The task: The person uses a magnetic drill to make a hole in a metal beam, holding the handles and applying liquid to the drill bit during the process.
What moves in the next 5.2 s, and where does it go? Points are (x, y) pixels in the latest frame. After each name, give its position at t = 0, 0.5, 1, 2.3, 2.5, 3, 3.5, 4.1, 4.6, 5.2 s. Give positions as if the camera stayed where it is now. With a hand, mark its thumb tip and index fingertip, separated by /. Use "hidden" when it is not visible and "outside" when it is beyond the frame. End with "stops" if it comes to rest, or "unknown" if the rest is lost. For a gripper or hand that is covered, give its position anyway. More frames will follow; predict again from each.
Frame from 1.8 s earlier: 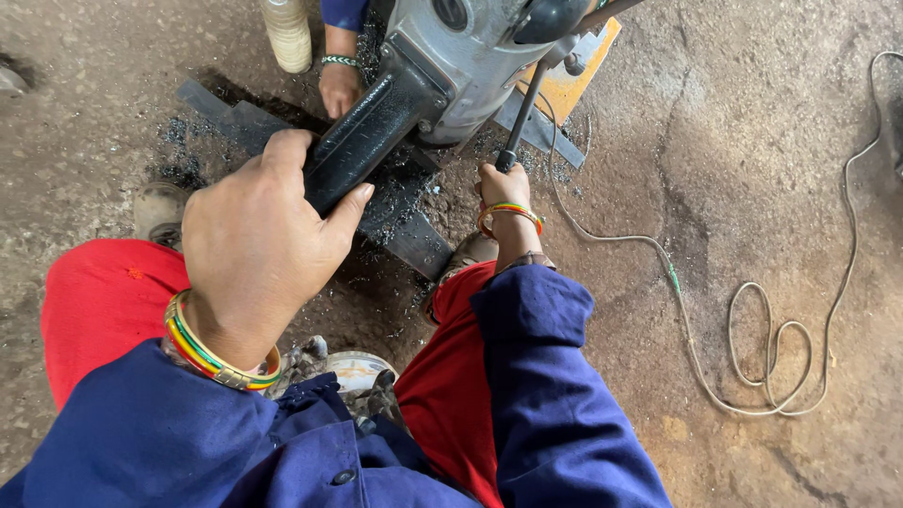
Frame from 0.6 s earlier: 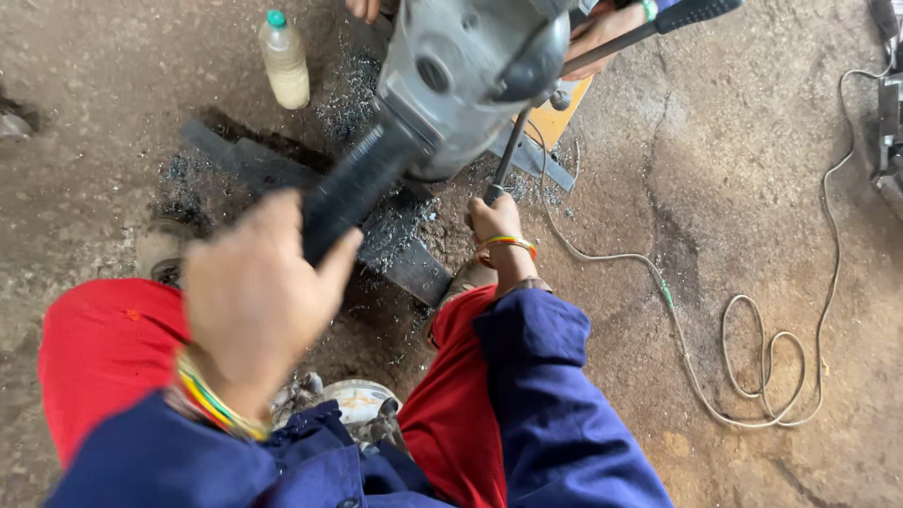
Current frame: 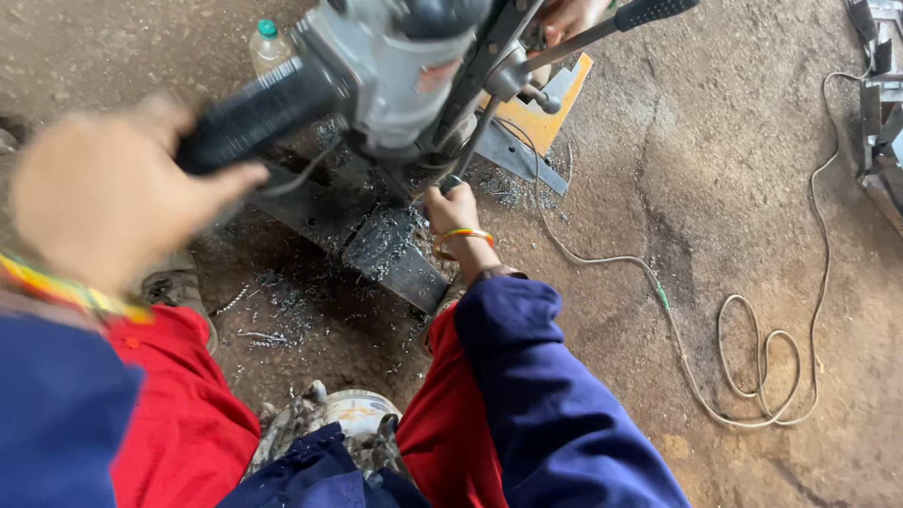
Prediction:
grey magnetic drill: (409, 78) (459, 74) (433, 76) (434, 62) (434, 71) (477, 99) (431, 99) (442, 103) (456, 98) (463, 110)
left hand: (256, 175)/(188, 124) (359, 241)/(295, 210) (287, 133)/(206, 90) (317, 221)/(270, 183) (329, 211)/(284, 178) (398, 269)/(348, 242) (296, 166)/(249, 127) (317, 191)/(265, 158) (321, 188)/(274, 151) (335, 252)/(288, 210)
right hand: (429, 189)/(428, 205) (470, 193)/(474, 200) (443, 174)/(441, 189) unknown

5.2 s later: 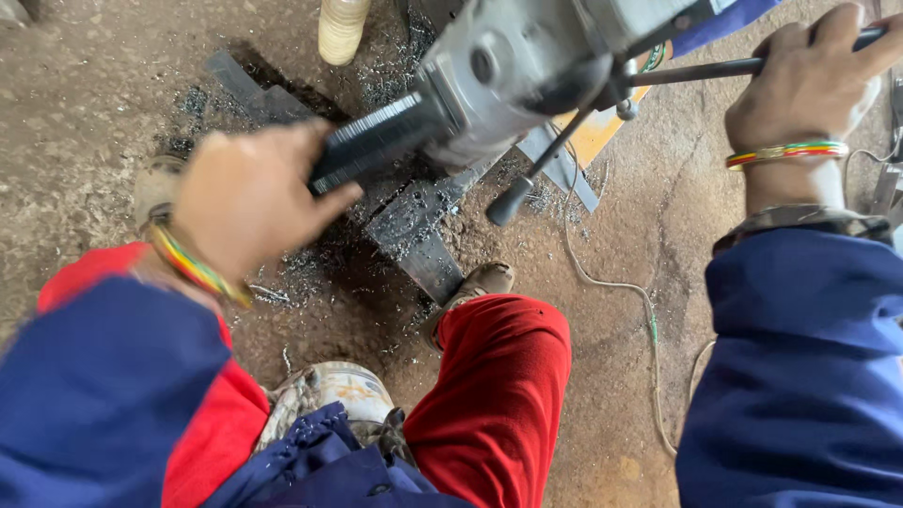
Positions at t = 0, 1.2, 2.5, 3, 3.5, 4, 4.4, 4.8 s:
grey magnetic drill: (515, 78) (516, 90) (500, 101) (508, 94) (508, 90) (501, 90) (508, 71) (598, 127)
left hand: (356, 192)/(317, 138) (371, 211)/(336, 161) (362, 205)/(330, 161) (366, 201)/(332, 149) (366, 204)/(333, 160) (362, 202)/(335, 158) (365, 205)/(327, 162) (323, 80)/(313, 89)
right hand: (790, 91)/(782, 81) (744, 106)/(746, 92) (567, 182)/(560, 160) (852, 28)/(842, 40) (754, 76)/(743, 70) (576, 157)/(580, 151) (740, 63)/(741, 47) (725, 101)/(728, 88)

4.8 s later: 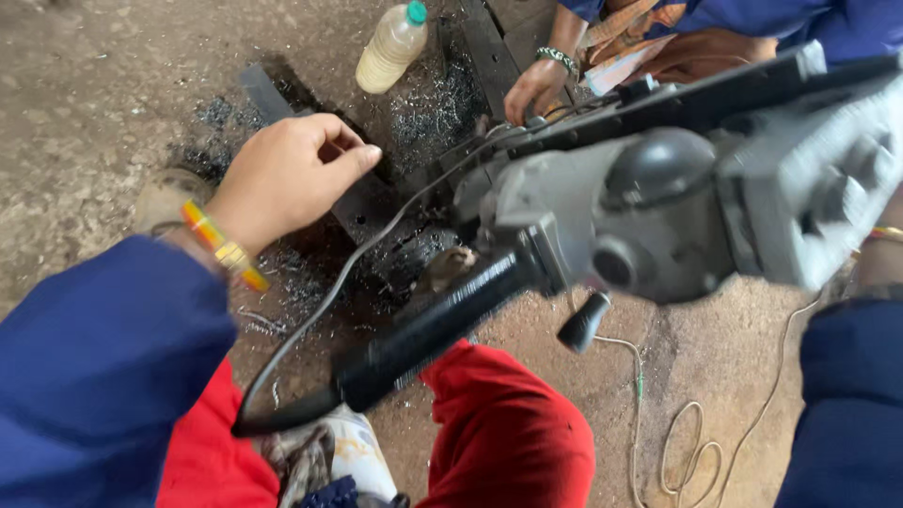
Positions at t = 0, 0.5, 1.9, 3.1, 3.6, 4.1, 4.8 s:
grey magnetic drill: (635, 212) (663, 252) (653, 229) (604, 175) (596, 177) (600, 183) (592, 187)
left hand: (375, 160)/(357, 157) (429, 213)/(432, 205) (340, 223)/(337, 207) (434, 247)/(399, 214) (438, 251)/(407, 220) (439, 255)/(408, 222) (438, 261)/(407, 234)
right hand: (774, 223)/(779, 210) (716, 233)/(718, 225) (752, 179)/(756, 173) (711, 216)/(725, 217) (652, 239)/(664, 239) (655, 244)/(667, 232) (652, 248)/(661, 235)

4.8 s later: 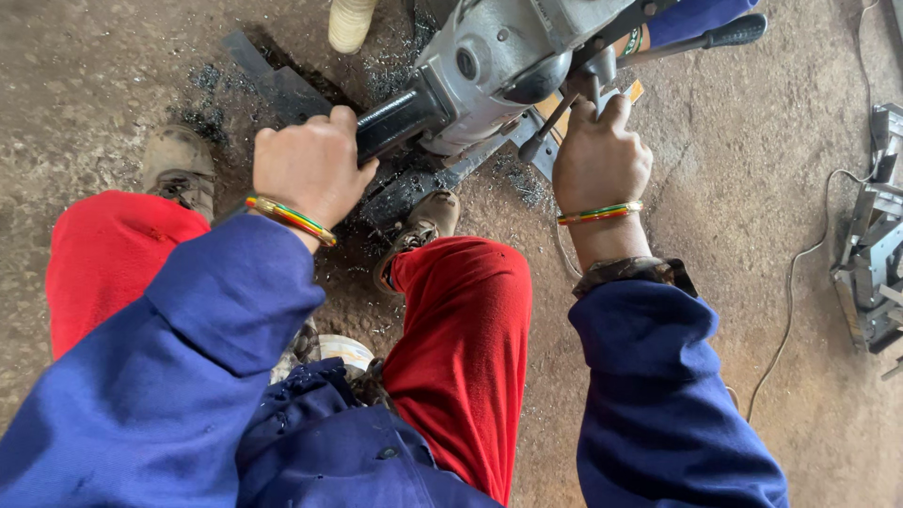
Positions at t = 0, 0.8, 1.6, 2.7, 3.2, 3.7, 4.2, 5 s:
left hand: (376, 163)/(340, 134) (370, 154)/(333, 123) (371, 155)/(338, 129) (379, 169)/(344, 158) (375, 173)/(338, 161) (371, 167)/(337, 160) (373, 167)/(337, 136) (358, 157)/(328, 117)
right hand: (583, 132)/(590, 118) (571, 131)/(585, 116) (545, 149)/(555, 132) (549, 145)/(567, 140) (550, 150)/(572, 145) (540, 144)/(565, 138) (575, 132)/(569, 118) (575, 130)/(573, 120)

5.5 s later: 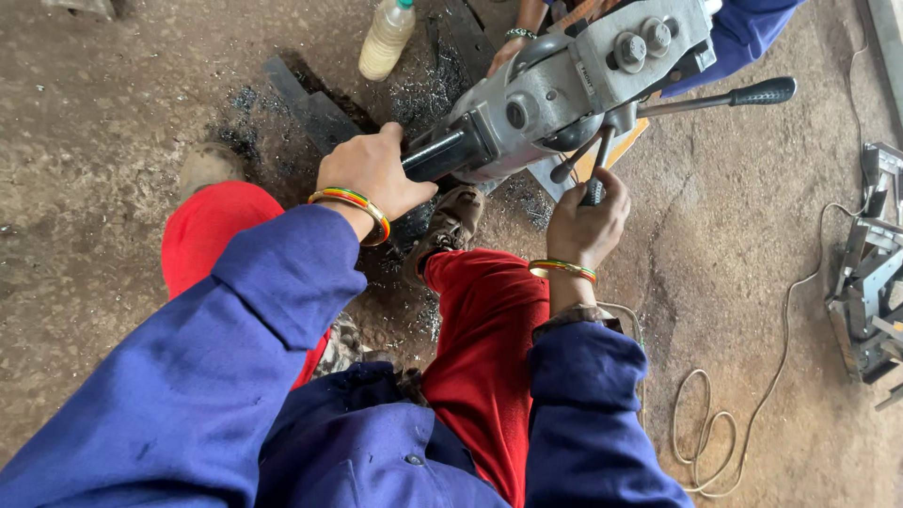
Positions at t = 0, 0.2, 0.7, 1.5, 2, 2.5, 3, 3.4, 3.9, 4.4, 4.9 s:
left hand: (428, 188)/(391, 152) (434, 196)/(392, 174) (436, 191)/(398, 170) (438, 189)/(401, 168) (437, 189)/(397, 167) (435, 192)/(393, 168) (433, 192)/(392, 169) (432, 193)/(393, 170) (421, 197)/(389, 175) (418, 201)/(385, 180) (422, 202)/(391, 185)
right hand: (586, 184)/(605, 169) (605, 175)/(607, 161) (604, 175)/(600, 163) (601, 175)/(598, 163) (585, 184)/(582, 172) (569, 190)/(582, 177) (567, 185)/(564, 188) (566, 186)/(565, 191) (565, 189)/(566, 199) (564, 184)/(561, 192) (556, 186)/(553, 196)

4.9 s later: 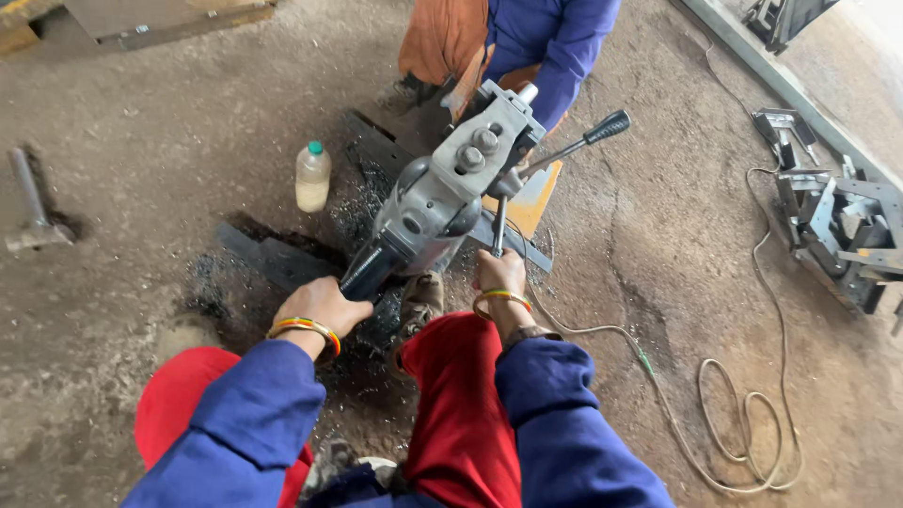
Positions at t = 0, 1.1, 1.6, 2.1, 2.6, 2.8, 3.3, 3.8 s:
left hand: (369, 309)/(342, 303) (368, 301)/(333, 294) (368, 293)/(333, 287) (373, 302)/(340, 296) (378, 304)/(345, 296) (378, 300)/(346, 294) (380, 302)/(349, 293) (372, 294)/(338, 286)

